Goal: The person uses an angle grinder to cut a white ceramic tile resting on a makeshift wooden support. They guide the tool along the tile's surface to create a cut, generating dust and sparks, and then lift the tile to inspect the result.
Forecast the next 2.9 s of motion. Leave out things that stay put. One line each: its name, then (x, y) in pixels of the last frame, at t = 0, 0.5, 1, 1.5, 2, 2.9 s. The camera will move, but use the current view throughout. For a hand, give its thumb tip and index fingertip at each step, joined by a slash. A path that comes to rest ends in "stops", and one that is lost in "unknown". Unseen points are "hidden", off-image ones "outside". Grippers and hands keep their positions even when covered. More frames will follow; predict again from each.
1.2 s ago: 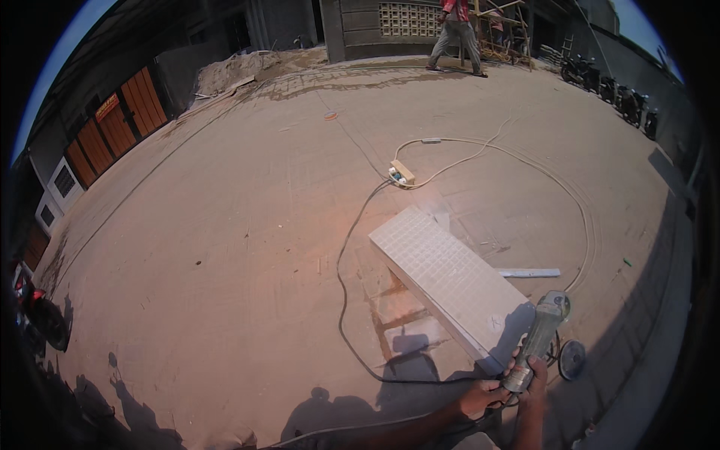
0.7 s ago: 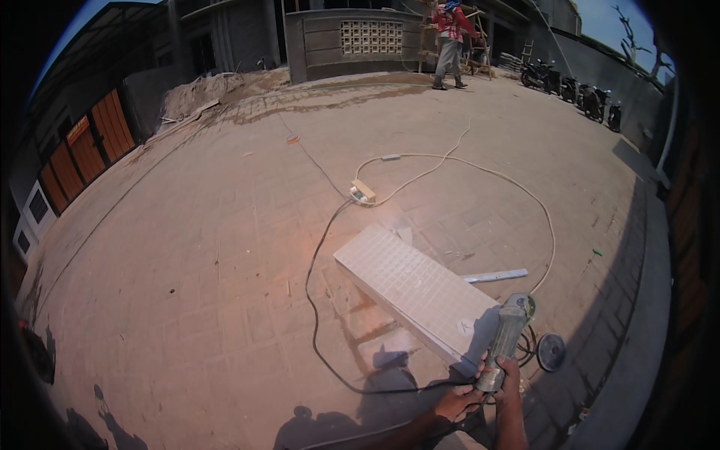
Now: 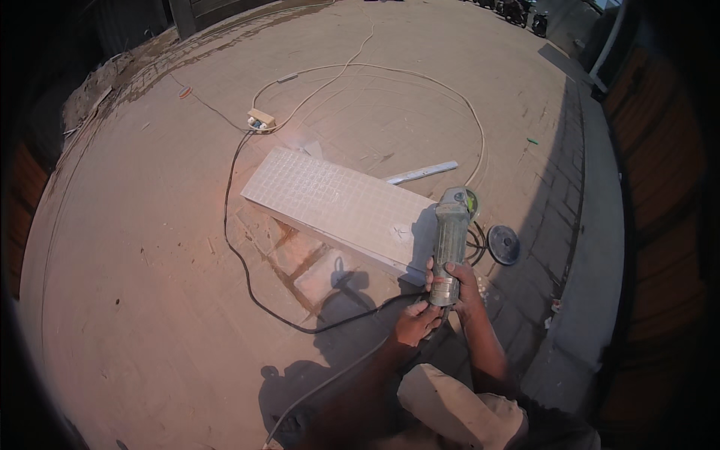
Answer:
angle grinder: (451, 241) (456, 245) (509, 266) (541, 348) (529, 344) (518, 354)
left hand: (434, 305)/(441, 304) (435, 305)/(443, 308) (318, 262)/(319, 260) (245, 249)/(246, 249) (276, 234)/(279, 239) (312, 217)/(317, 227)
right hand: (449, 265)/(437, 257) (451, 268)/(436, 258) (475, 287)/(486, 276) (513, 366)/(534, 368) (505, 362)/(531, 362) (453, 208)/(460, 191)

